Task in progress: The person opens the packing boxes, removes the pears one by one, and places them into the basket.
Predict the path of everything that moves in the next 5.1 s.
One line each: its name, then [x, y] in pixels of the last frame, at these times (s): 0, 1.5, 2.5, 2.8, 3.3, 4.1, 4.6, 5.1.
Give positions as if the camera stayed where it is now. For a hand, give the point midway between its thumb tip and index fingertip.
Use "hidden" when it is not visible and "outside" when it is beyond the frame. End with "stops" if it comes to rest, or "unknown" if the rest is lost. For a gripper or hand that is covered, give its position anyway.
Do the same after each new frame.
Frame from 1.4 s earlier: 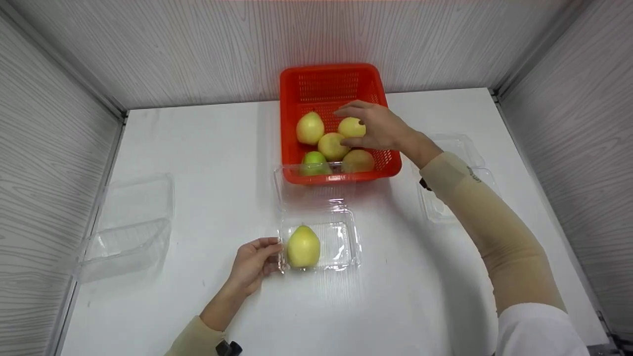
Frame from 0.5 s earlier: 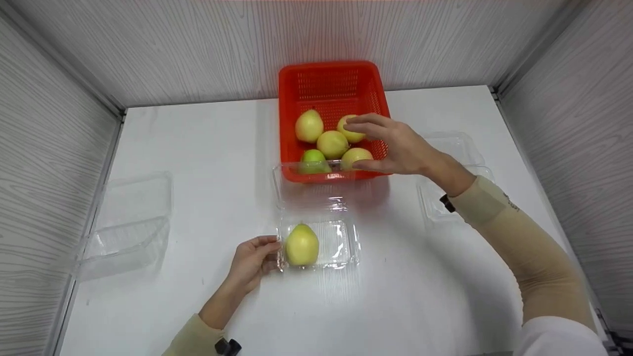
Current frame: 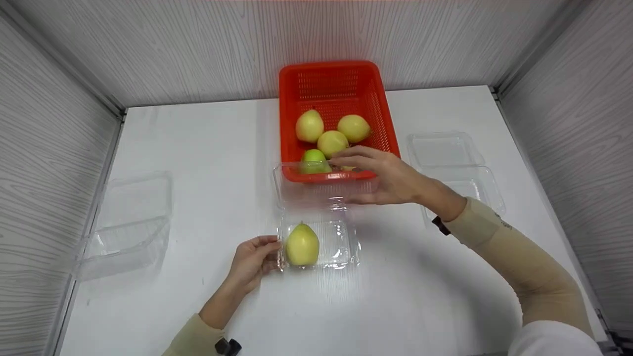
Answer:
yellow pear: [302, 245] [302, 245] [300, 249] [300, 249] [301, 247] [310, 234] [312, 216] [316, 187]
right hand: [335, 178] [307, 235] [294, 246] [294, 246] [297, 245] [305, 233] [309, 217] [312, 187]

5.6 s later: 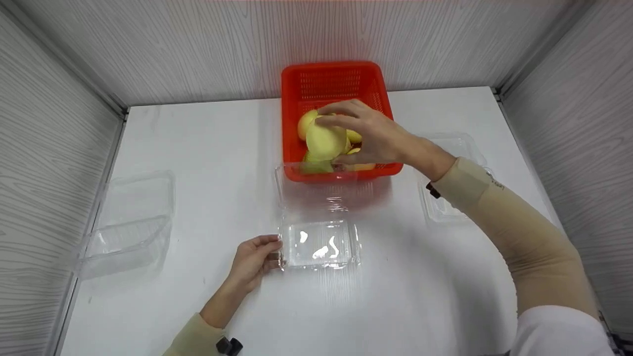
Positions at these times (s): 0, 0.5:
yellow pear: [326, 138] [336, 114]
right hand: [321, 139] [329, 113]

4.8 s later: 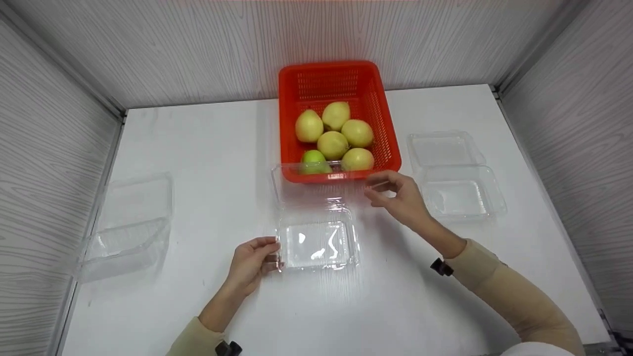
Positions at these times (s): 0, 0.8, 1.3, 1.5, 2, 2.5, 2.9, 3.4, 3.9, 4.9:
clear plastic clamshell box: [315, 218] [315, 218] [314, 218] [312, 218] [305, 218] [288, 218] [275, 219] [259, 217] [247, 214] [240, 207]
left hand: [276, 239] [276, 239] [275, 239] [274, 239] [265, 240] [249, 239] [236, 239] [222, 238] [210, 238] [198, 231]
right hand: [361, 182] [349, 199] [344, 199] [343, 200] [334, 202] [320, 203] [307, 203] [292, 201] [280, 198] [268, 190]

